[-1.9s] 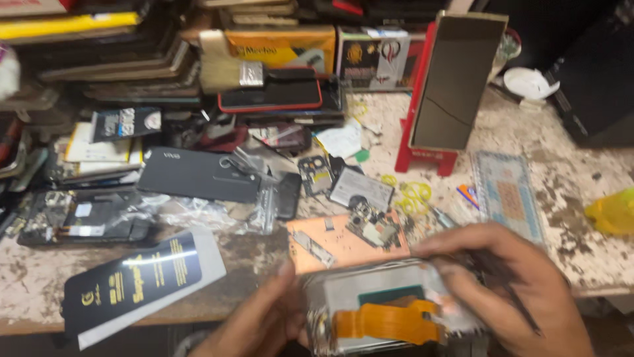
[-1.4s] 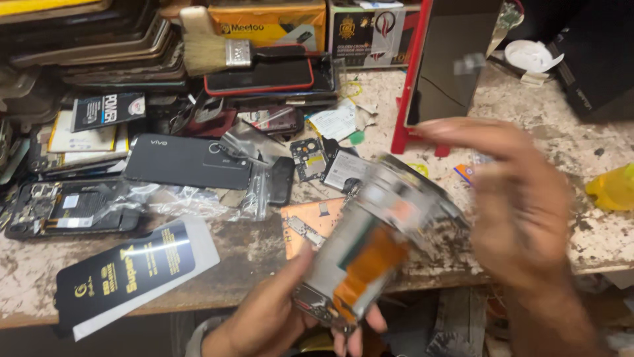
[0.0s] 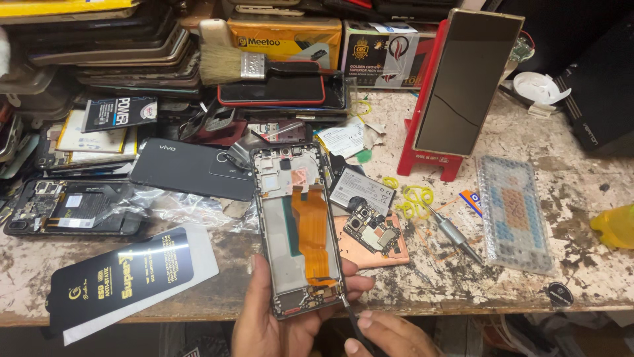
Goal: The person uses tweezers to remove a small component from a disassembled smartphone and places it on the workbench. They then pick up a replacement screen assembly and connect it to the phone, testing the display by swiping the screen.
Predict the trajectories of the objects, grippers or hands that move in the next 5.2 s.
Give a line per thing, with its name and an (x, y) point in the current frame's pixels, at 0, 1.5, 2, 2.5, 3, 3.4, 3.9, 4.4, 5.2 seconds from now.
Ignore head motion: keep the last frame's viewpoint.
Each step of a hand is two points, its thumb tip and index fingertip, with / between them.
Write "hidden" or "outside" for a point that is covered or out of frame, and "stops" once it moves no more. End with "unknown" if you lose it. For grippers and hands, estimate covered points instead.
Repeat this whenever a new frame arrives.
opened phone frame with orange ribbon cable: (298, 231) (300, 233) (300, 236) (299, 234) (297, 233) (285, 261) (268, 308) stops
black tweezers: (358, 329) (361, 332) (385, 329) (395, 329) (356, 325) (402, 311) (388, 327) (370, 319) (368, 327)
small charging circuit board: (322, 296) (323, 299) (321, 299) (322, 300) (321, 301) (351, 299) (343, 278) stops
left hand: (250, 257)/(328, 237) (251, 262)/(326, 237) (250, 260)/(321, 235) (250, 259)/(325, 242) (251, 267)/(323, 240) (303, 323)/(308, 241) (333, 331)/(308, 261) (288, 282)/(305, 251) (296, 301)/(299, 260)
right hand: (349, 337)/(363, 320) (347, 337)/(347, 328) (379, 330)/(387, 314) (395, 343)/(394, 323) (386, 356)/(373, 335) (403, 326)/(403, 315) (386, 336)/(394, 317) (368, 341)/(369, 322) (361, 340)/(366, 320)

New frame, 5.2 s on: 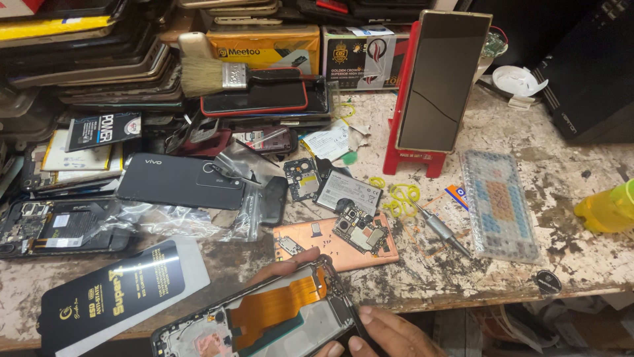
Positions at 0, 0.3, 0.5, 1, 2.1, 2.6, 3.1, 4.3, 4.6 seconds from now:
opened phone frame with orange ribbon cable: (263, 317) (264, 317) (263, 319) (267, 322) (277, 323) (291, 325) (308, 323) (341, 321) (332, 323)
black tweezers: (365, 332) (365, 333) (364, 322) (358, 325) (363, 319) (354, 325) (342, 324) (438, 306) (430, 311)
small charging circuit board: (334, 282) (335, 282) (334, 283) (337, 286) (331, 286) (331, 285) (324, 288) (353, 284) (341, 279)
left hand: (290, 311)/(292, 269) (287, 311)/(295, 269) (286, 310)/(295, 267) (284, 306)/(297, 263) (282, 277)/(313, 259) (283, 286)/(311, 269) (294, 322)/(293, 300) (292, 290)/(306, 255) (331, 301)/(345, 295)
right hand: (358, 346)/(363, 325) (352, 339)/(360, 312) (372, 355)/(372, 336) (358, 351)/(354, 337) (364, 347)/(371, 332) (345, 347)/(348, 334) (331, 334)/(345, 324) (387, 304)/(391, 281) (371, 297)/(373, 281)

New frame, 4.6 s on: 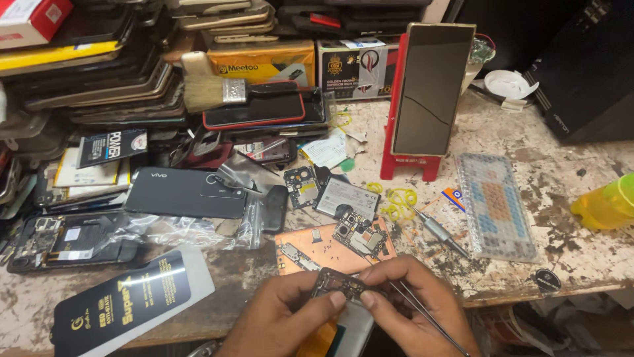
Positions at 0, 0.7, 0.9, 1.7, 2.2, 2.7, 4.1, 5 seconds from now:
opened phone frame with orange ribbon cable: (332, 327) (342, 326) (347, 327) (342, 322) (344, 324) stops
black tweezers: (426, 312) (413, 309) (415, 306) (429, 316) (430, 311) (426, 284) (427, 293) (418, 278)
left hand: (330, 306)/(344, 300) (329, 303)/(346, 296) (328, 310)/(345, 292) (323, 299)/(342, 286) (325, 299)/(344, 290) (327, 302)/(345, 285) (327, 304)/(345, 287) (327, 312)/(349, 289)
right hand: (369, 300)/(371, 285) (368, 297)/(370, 277) (368, 294)/(371, 270) (392, 311)/(387, 295) (385, 308)/(384, 298) (389, 298)/(387, 284) (385, 298)/(387, 282) (390, 295)/(390, 280)

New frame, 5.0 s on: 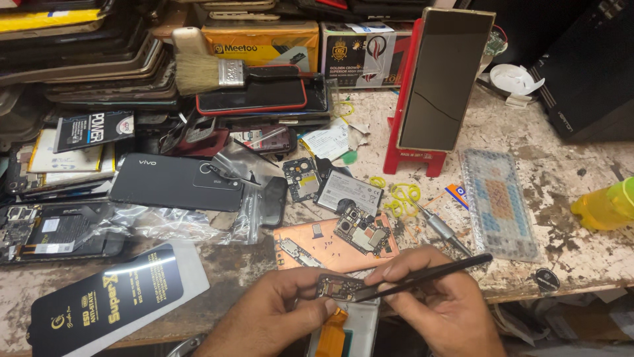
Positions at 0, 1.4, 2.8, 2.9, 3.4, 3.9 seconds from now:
opened phone frame with orange ribbon cable: (344, 328) (347, 332) (350, 338) (349, 339) (347, 342) (349, 345)
black tweezers: (424, 277) (430, 273) (381, 246) (376, 243) (369, 243) (368, 242)
small charging circuit board: (340, 289) (340, 292) (348, 298) (347, 300) stops
left hand: (328, 311)/(352, 287) (329, 314)/(350, 288) (334, 324)/(354, 301) (336, 323)/(355, 304) (336, 325)/(353, 311) (337, 328)/(351, 317)
right hand: (393, 294)/(394, 278) (394, 292)/(398, 273) (368, 277)/(361, 263) (361, 275)/(358, 260) (353, 275)/(354, 260) (354, 275)/(354, 261)

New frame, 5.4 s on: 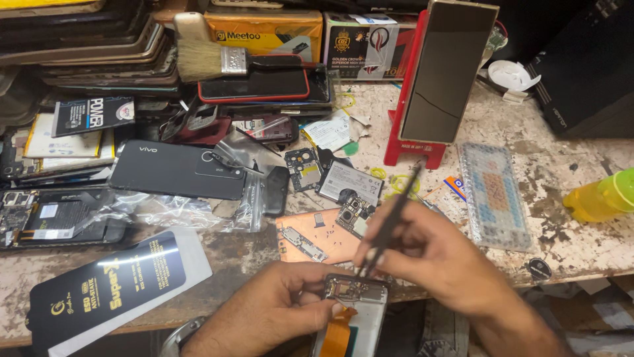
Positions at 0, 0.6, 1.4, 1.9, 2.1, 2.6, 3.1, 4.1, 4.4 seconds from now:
black tweezers: (391, 220) (393, 270) (376, 289) (368, 280) (374, 283) (371, 302) (375, 322) (376, 329) (378, 331)
small charging circuit board: (347, 290) (340, 283) (334, 286) (337, 287) (340, 288) (340, 297) (342, 318) stops
left hand: (330, 311)/(355, 293) (325, 308)/(352, 283) (330, 311)/(351, 280) (333, 311)/(350, 279) (331, 312)/(352, 278) (329, 317)/(354, 277) (326, 328)/(350, 279) (323, 320)/(326, 271) (328, 316)/(326, 286)
right hand: (374, 259)/(371, 234) (398, 294)/(402, 273) (381, 315)/(359, 278) (382, 315)/(364, 284) (383, 312)/(365, 285) (355, 320)/(362, 312) (362, 341)/(363, 337) (361, 349)/(358, 347) (354, 344)/(355, 349)

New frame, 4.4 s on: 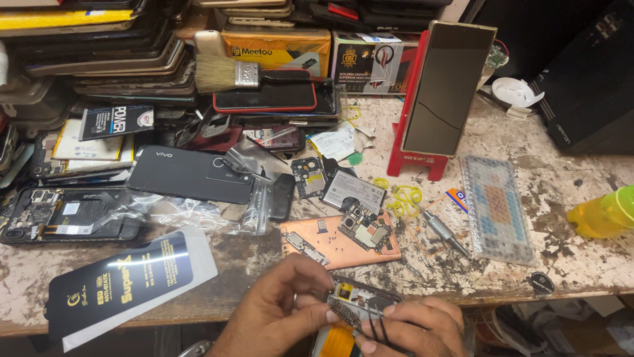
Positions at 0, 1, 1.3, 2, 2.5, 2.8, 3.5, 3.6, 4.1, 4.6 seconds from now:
opened phone frame with orange ribbon cable: (349, 330) (358, 343) (358, 343) (359, 341) (357, 343) (359, 345) (362, 345) (362, 345) (362, 345) (356, 339)
black tweezers: (378, 328) (390, 325) (398, 324) (404, 323) (400, 325) (399, 328) (400, 327) (399, 327) (399, 325) (415, 332)
small charging circuit board: (347, 313) (368, 328) (369, 328) (369, 327) (369, 328) (371, 330) (372, 331) (372, 331) (372, 330) (363, 325)
left hand: (330, 313)/(329, 284) (342, 329)/(350, 326) (343, 329)/(350, 326) (345, 329)/(353, 326) (345, 329)/(352, 325) (347, 329)/(352, 324) (345, 329)/(352, 323) (344, 329)/(351, 323) (345, 327)/(351, 323) (342, 322)/(352, 315)
right hand: (356, 340)/(356, 345) (385, 333)/(378, 310) (380, 336)/(381, 312) (376, 328)/(389, 316) (379, 325)/(384, 311) (383, 332)/(384, 314) (382, 323)/(387, 316) (381, 323)/(388, 316) (378, 321)/(387, 315) (378, 310)/(392, 301)

